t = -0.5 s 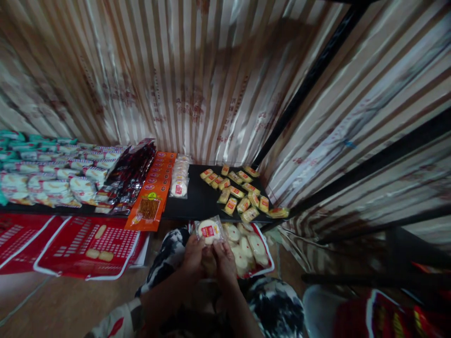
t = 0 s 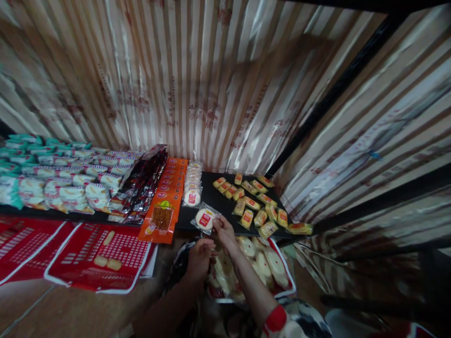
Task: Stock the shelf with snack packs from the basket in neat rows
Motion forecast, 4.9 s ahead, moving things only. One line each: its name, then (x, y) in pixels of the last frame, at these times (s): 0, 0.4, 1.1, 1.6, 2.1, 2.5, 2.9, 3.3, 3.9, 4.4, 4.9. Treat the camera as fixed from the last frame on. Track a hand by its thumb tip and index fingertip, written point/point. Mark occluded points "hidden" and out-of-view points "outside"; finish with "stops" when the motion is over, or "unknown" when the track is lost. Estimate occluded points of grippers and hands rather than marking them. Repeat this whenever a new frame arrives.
round white rice cracker pack with red label: (205, 220) (192, 205) stops
round white rice cracker pack with red label: hidden hidden hidden hidden hidden hidden (255, 269) (242, 263) (245, 250) (238, 218) (224, 181)
left hand: (213, 245)/(212, 244) (191, 226)/(196, 219) (191, 224)/(195, 215) (192, 227)/(197, 219) (229, 278)/(235, 276) (234, 288)/(238, 286) (235, 283)/(241, 276) (233, 263)/(227, 252) (242, 254)/(234, 252) (234, 221)/(230, 216) (220, 200)/(214, 188)
right hand: (212, 218)/(211, 218) (198, 201)/(197, 201) (199, 201)/(200, 198) (207, 207)/(208, 203) (254, 274)/(253, 265) (254, 284)/(252, 270) (266, 274)/(259, 262) (252, 268)/(249, 257) (255, 264)/(250, 254) (246, 215)/(244, 210) (227, 178)/(225, 178)

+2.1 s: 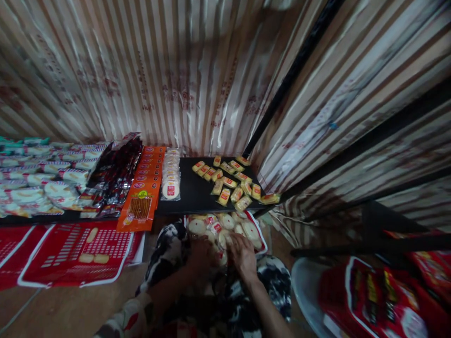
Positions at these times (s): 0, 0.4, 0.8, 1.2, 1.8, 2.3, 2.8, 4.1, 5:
round white rice cracker pack with red label: hidden hidden (231, 238) (216, 235) (220, 224) (212, 197) (200, 164) (189, 156) (188, 158)
left hand: (209, 251)/(215, 247) (214, 257)/(218, 255) (214, 253)/(220, 247) (210, 237)/(205, 229) (218, 228)/(212, 228) (210, 200)/(207, 196) (197, 182)/(191, 172) (192, 162)/(191, 157) (225, 228)/(232, 226)
right hand: (232, 243)/(231, 235) (232, 251)/(232, 240) (240, 241)/(235, 233) (225, 238)/(225, 229) (228, 234)/(226, 227) (220, 192)/(219, 189) (204, 160)/(202, 161) (193, 153)/(194, 155) (237, 207)/(233, 203)

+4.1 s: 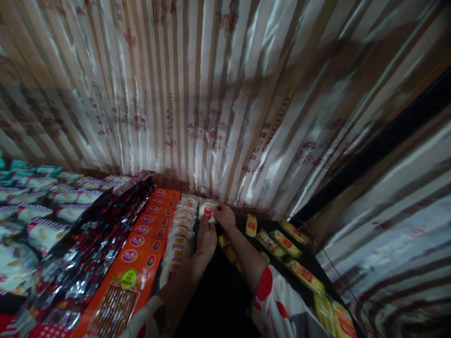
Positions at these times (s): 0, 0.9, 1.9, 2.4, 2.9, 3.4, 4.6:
round white rice cracker pack with red label: hidden hidden hidden outside outside (223, 273) (206, 224)
left hand: (211, 223)/(209, 214) outside outside outside outside (216, 331)/(211, 296) (213, 245)/(208, 232)
right hand: (213, 207)/(214, 209) outside outside outside outside (232, 276)/(234, 265) unknown

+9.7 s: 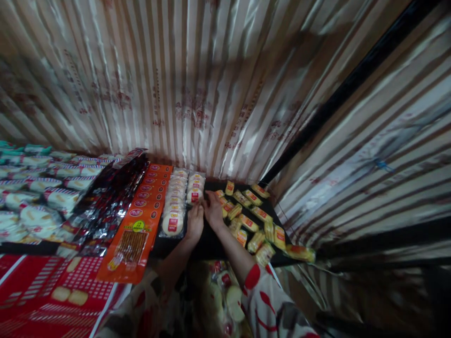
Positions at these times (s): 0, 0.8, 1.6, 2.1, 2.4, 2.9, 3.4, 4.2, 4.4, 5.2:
round white rice cracker pack with red label: hidden hidden hidden (234, 307) (224, 302) (218, 293) (201, 226) (194, 204) stops
left hand: (200, 207)/(203, 203) (223, 323)/(225, 306) (236, 320)/(236, 305) (225, 303)/(222, 282) (212, 293)/(217, 281) (212, 278)/(222, 263) (202, 250)/(204, 234) (200, 220)/(198, 212) (199, 220)/(198, 213) (205, 301)/(206, 287)
right hand: (206, 202)/(204, 194) (244, 321)/(238, 302) (246, 322)/(240, 309) (249, 303)/(238, 295) (238, 297)/(232, 284) (223, 285)/(216, 277) (209, 228)/(208, 225) (202, 207)/(203, 204) (202, 207)/(203, 204) (214, 289)/(206, 279)

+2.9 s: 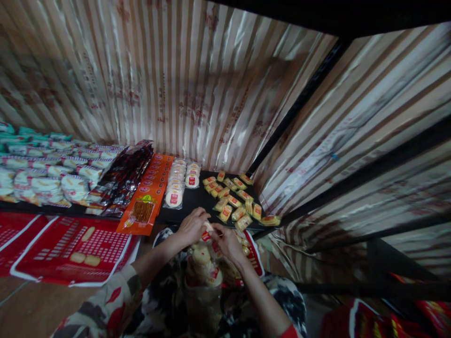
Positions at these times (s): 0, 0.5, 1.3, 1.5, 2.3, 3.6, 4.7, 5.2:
round white rice cracker pack with red label: (207, 232) (197, 196) (192, 184) stops
round white rice cracker pack with red label: hidden hidden hidden hidden hidden hidden (206, 238) (203, 208)
left hand: (203, 226)/(211, 218) (197, 213)/(199, 203) (197, 195)/(195, 191) (196, 196)/(195, 192) (198, 251)/(200, 244) (207, 251)/(206, 243) (204, 234)/(209, 218) (200, 213)/(205, 204)
right hand: (211, 232)/(207, 229) (203, 200)/(202, 199) (199, 187)/(199, 185) (198, 188)/(199, 185) (205, 242)/(199, 237) (213, 239)/(211, 237) (210, 240)/(211, 220) (207, 211)/(208, 206)

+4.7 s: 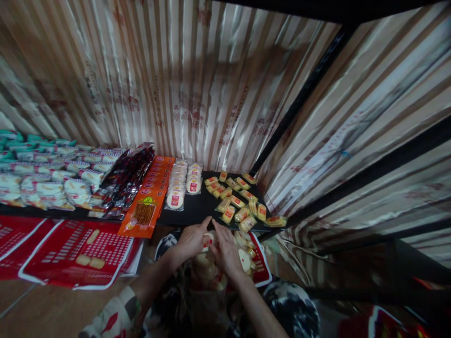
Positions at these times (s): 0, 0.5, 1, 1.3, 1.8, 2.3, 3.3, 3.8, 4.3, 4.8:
round white rice cracker pack with red label: (208, 240) (204, 209) (197, 194) stops
round white rice cracker pack with red label: hidden hidden hidden hidden hidden hidden hidden (236, 257) (213, 238) (201, 211)
left hand: (206, 236)/(211, 220) (201, 215)/(206, 205) (197, 213)/(199, 201) (194, 209)/(196, 198) (197, 210)/(199, 201) (210, 238)/(212, 239) (228, 266)/(235, 262) (232, 262)/(231, 258) (212, 242)/(209, 242) (195, 235)/(199, 230)
right hand: (212, 243)/(213, 221) (209, 212)/(209, 207) (201, 196)/(203, 195) (199, 195)/(202, 194) (202, 199)/(205, 195) (241, 255)/(238, 250) (259, 256)/(253, 250) (253, 253)/(245, 249) (221, 243)/(219, 241) (207, 212)/(205, 213)

